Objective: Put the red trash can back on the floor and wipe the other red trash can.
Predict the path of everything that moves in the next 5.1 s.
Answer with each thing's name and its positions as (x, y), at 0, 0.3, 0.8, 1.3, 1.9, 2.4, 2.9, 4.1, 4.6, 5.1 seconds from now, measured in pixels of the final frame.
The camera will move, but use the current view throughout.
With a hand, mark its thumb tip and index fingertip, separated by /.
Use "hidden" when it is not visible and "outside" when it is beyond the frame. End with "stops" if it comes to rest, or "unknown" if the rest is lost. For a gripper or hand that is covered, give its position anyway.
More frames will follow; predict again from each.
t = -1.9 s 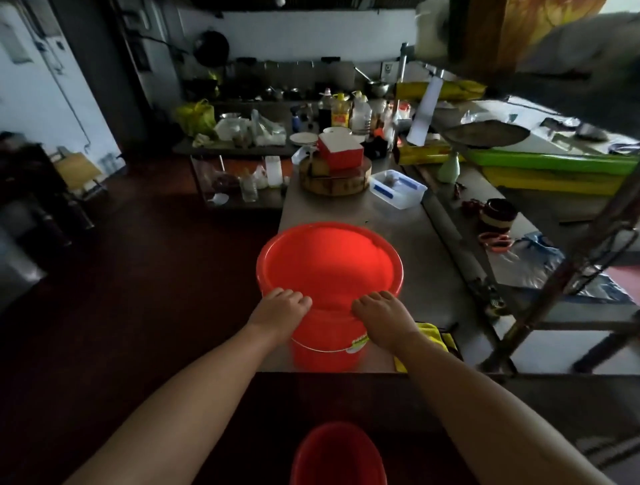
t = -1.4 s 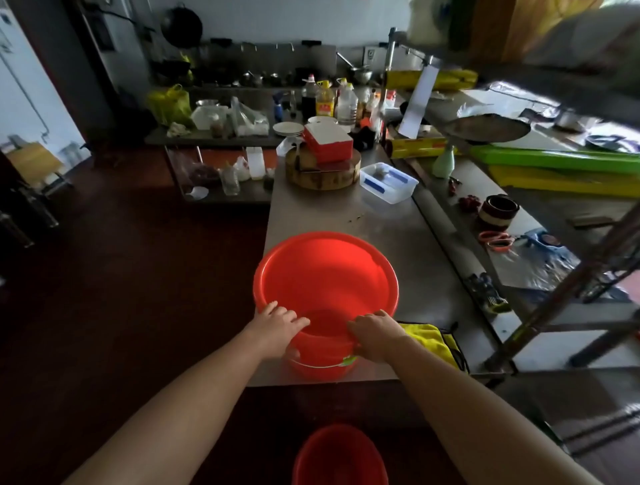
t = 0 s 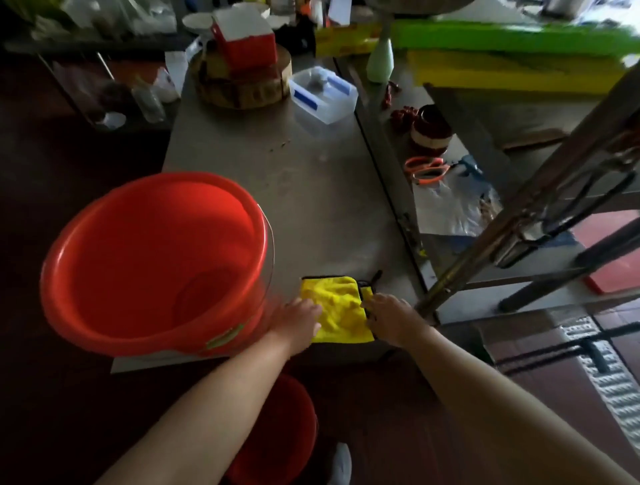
large red plastic bucket with wire handle: (160, 265) (160, 265) (160, 265) (160, 265) (170, 271) (170, 274) (184, 263) (189, 258) (184, 256) (187, 253)
yellow cloth with black trim: (337, 309) (335, 307) (341, 296) (359, 239) (160, 310) (144, 329) (157, 325) (218, 294) (209, 295) (234, 272)
left hand: (318, 326)/(318, 315) (314, 349)/(320, 329) (334, 313)/(337, 301) (303, 230)/(309, 196) (96, 360)/(115, 328) (75, 350)/(91, 318) (83, 327)/(103, 308) (83, 323)/(112, 308) (119, 338)/(139, 311) (87, 323)/(109, 297)
right hand: (363, 323)/(360, 307) (361, 349)/(357, 329) (346, 322)/(353, 299) (365, 208)/(370, 210) (160, 308)/(178, 296) (99, 344)/(132, 336) (82, 364)/(111, 314) (142, 364)/(151, 308) (110, 363)/(158, 309) (190, 340)/(196, 296)

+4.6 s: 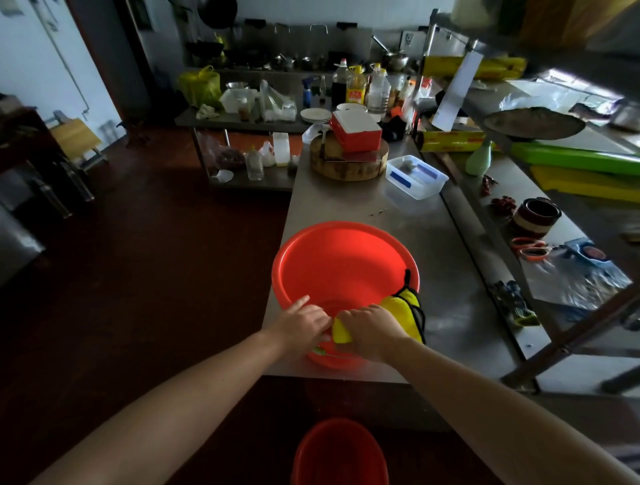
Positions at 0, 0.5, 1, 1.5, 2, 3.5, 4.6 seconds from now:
yellow cloth with black trim: (390, 314) (401, 302) (389, 314) (388, 318) (395, 312) (405, 310) (404, 312)
left hand: (328, 333)/(326, 319) (299, 319)/(308, 305) (318, 332)/(325, 320) (310, 327)/(321, 317) (327, 342)/(331, 321) (318, 325)/(326, 315) (332, 339)/(338, 317)
right hand: (328, 348)/(343, 320) (369, 346)/(367, 315) (345, 352)/(347, 315) (337, 345)/(338, 319) (347, 351)/(347, 322) (362, 353)/(359, 318) (358, 350)/(355, 318)

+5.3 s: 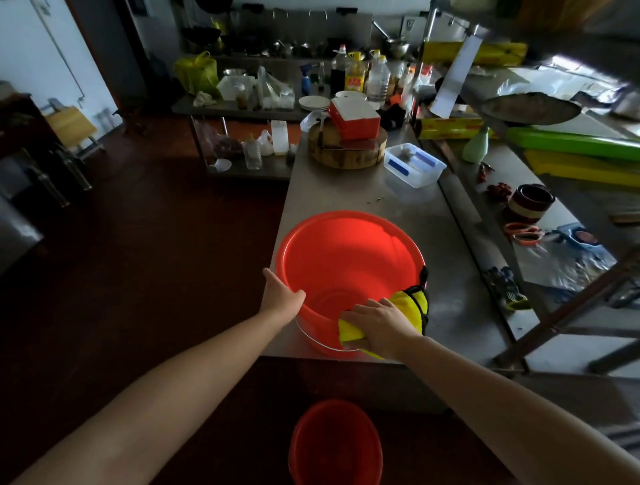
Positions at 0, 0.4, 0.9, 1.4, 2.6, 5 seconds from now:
large red plastic bucket with wire handle: (350, 278) (357, 271) (354, 276) (352, 273) (351, 288) (356, 314)
yellow cloth with black trim: (396, 313) (401, 324) (393, 331) (388, 337) (370, 352) (366, 331)
left hand: (301, 294)/(268, 268) (301, 294)/(282, 271) (298, 300)/(271, 265) (307, 335)/(319, 329) (318, 366)/(320, 355) (309, 396)/(304, 382)
right hand: (343, 350)/(342, 318) (351, 339)/(351, 314) (370, 380)/(356, 342) (355, 355)/(348, 326) (332, 352)/(327, 333) (329, 335)/(338, 332)

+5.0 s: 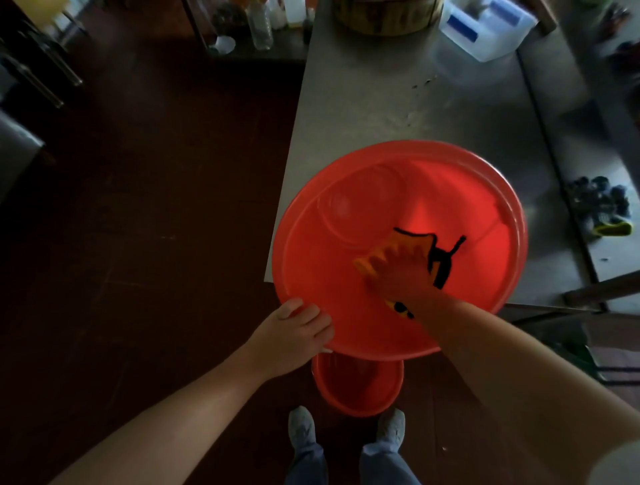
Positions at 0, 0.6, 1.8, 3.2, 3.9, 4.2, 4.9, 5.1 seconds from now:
large red plastic bucket with wire handle: (398, 245) (393, 237) (409, 218) (419, 221) (410, 199) (402, 208) (400, 200) (410, 209)
yellow cloth with black trim: (406, 262) (391, 280) (406, 307) (404, 291) (399, 261) (398, 292) (408, 276) (417, 280)
left hand: (332, 343)/(326, 326) (338, 342)/(327, 323) (353, 328)/(343, 304) (355, 325)/(344, 303) (364, 312)/(348, 291) (337, 317)/(333, 292) (343, 319)/(342, 282) (347, 319)/(346, 294)
right hand: (358, 266)/(368, 261) (346, 283)/(342, 267) (371, 306)/(355, 280) (369, 283)/(367, 257) (353, 258)/(365, 259) (364, 303)/(368, 279) (409, 334)/(388, 286) (418, 338)/(397, 286)

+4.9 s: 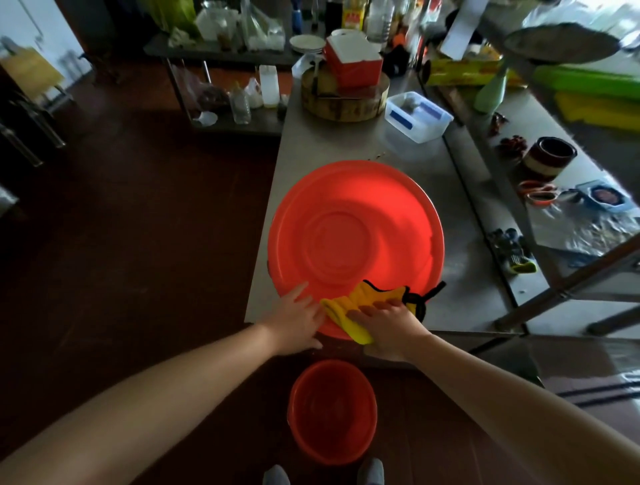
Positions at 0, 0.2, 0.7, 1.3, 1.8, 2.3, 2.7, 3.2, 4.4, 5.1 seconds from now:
large red plastic bucket with wire handle: (356, 247) (364, 254) (378, 265) (373, 262) (381, 260) (380, 261) (377, 262) (377, 262) (379, 265) (383, 266)
yellow cloth with black trim: (366, 306) (373, 309) (371, 317) (373, 313) (370, 291) (374, 287) (373, 297) (359, 299) (376, 318) (371, 288)
left hand: (316, 345)/(314, 314) (319, 345)/(317, 324) (316, 341)/(324, 323) (335, 341)/(332, 322) (330, 347)/(333, 322) (326, 332)/(333, 320) (332, 331)/(337, 321) (329, 338)/(329, 334) (328, 355)/(325, 332) (337, 340)/(335, 339)
right hand: (369, 353)/(351, 315) (376, 357)/(359, 316) (340, 342)/(347, 312) (370, 362)/(353, 318) (339, 297)/(345, 287) (347, 293)/(348, 295) (348, 306)/(347, 290) (333, 312)/(336, 295) (352, 334)/(350, 319) (347, 298)/(351, 288)

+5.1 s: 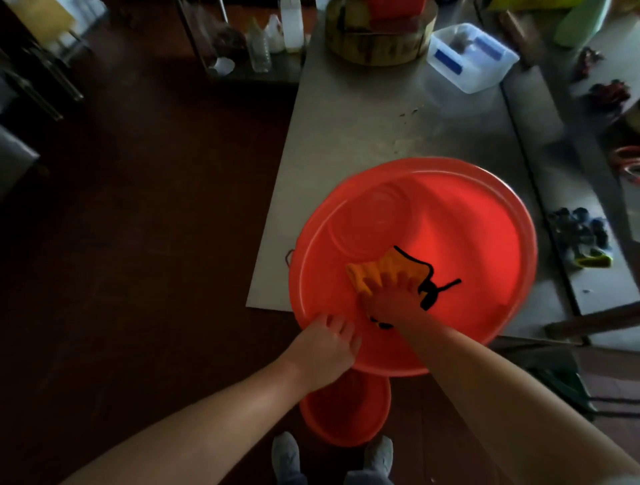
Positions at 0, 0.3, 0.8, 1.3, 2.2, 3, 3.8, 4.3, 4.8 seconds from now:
large red plastic bucket with wire handle: (410, 258) (411, 259) (400, 253) (409, 246) (381, 244) (394, 235) (389, 248) (398, 261) (392, 271)
yellow cloth with black trim: (392, 278) (388, 279) (401, 316) (385, 272) (397, 308) (395, 294) (383, 292) (364, 286) (404, 280)
left hand: (344, 350)/(343, 343) (341, 349)/(339, 344) (345, 362)/(346, 326) (348, 357)/(344, 337) (279, 286)/(295, 281) (328, 327)/(333, 308) (325, 357)/(324, 317) (336, 371)/(331, 335) (332, 377)/(327, 338)
right hand: (362, 290)/(369, 276) (360, 297)/(365, 278) (366, 329)/(371, 308) (350, 280)/(355, 262) (420, 385)/(392, 331) (389, 350)/(375, 301) (342, 304)/(346, 292) (324, 283)/(326, 269) (365, 297)/(370, 279)

